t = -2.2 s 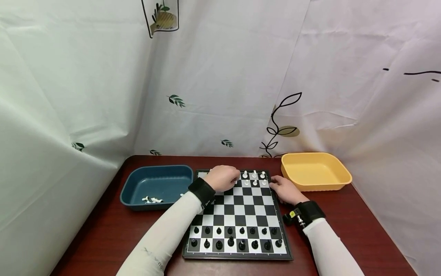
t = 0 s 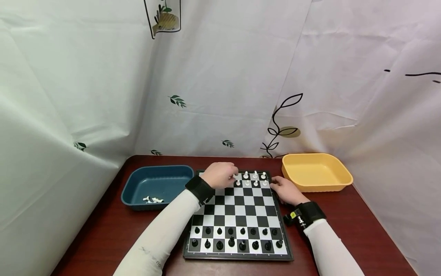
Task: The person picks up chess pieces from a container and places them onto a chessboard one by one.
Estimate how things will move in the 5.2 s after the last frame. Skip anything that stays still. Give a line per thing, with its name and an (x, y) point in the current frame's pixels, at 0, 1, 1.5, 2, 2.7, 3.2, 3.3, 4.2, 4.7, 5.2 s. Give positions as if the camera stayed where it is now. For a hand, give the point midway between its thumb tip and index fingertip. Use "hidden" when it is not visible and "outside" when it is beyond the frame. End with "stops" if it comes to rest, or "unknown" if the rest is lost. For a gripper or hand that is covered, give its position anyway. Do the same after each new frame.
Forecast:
dark blue plastic tray: (158, 186) (158, 186) (158, 187) (158, 189) (158, 191) (157, 191) (157, 191) (156, 195) stops
left hand: (237, 179) (198, 168) (186, 173) (180, 181) (153, 191) (150, 190) (150, 190) (175, 204) (175, 211) (181, 207)

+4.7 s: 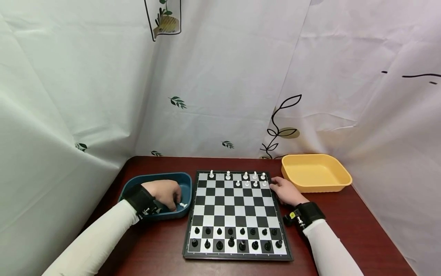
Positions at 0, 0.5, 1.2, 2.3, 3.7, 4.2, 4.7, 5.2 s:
white chess bishop: (183, 205) (184, 204) (187, 200) (185, 186) (210, 169) (218, 171) (221, 175) (221, 175)
left hand: (175, 211) (181, 207) (185, 203) (184, 190) (209, 171) (217, 173) stops

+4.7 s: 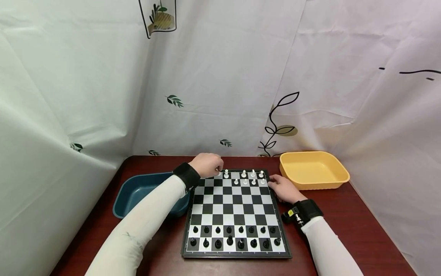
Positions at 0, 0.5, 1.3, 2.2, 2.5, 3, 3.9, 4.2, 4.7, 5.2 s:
left hand: (219, 173) (218, 173) (220, 174) (215, 168) (198, 167) (177, 176) (158, 204) (155, 209) (155, 213) (157, 212)

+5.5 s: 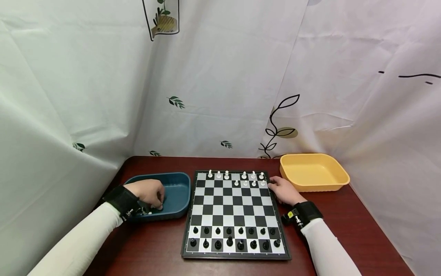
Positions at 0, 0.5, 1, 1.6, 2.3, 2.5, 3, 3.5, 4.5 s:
tall white chess piece: (160, 206) hidden hidden hidden (172, 180) (176, 176) (186, 172) (198, 170) (215, 170)
left hand: (159, 210) (154, 203) (152, 200) (158, 196) (173, 184) (178, 181) (187, 176) (198, 173) (217, 174)

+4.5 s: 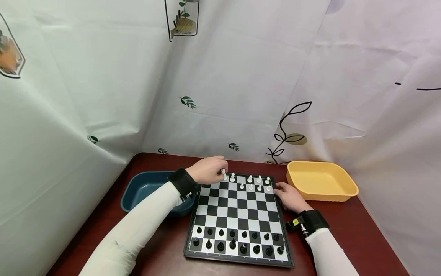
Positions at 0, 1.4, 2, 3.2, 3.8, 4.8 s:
tall white chess piece: (223, 172) (243, 174) stops
left hand: (224, 176) (242, 176) (241, 177) (244, 173) (230, 157) (179, 183)

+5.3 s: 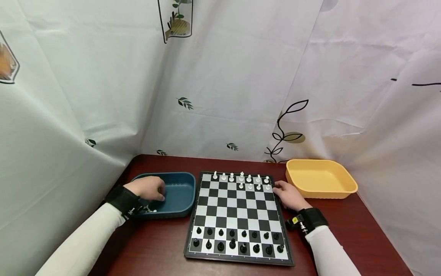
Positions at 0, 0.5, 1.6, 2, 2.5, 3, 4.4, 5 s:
white chess pawn: hidden hidden hidden hidden hidden (160, 191) (201, 173) (225, 178)
left hand: (162, 200) (148, 208) (144, 206) (144, 199) (148, 196) (158, 195) (202, 174) (224, 178)

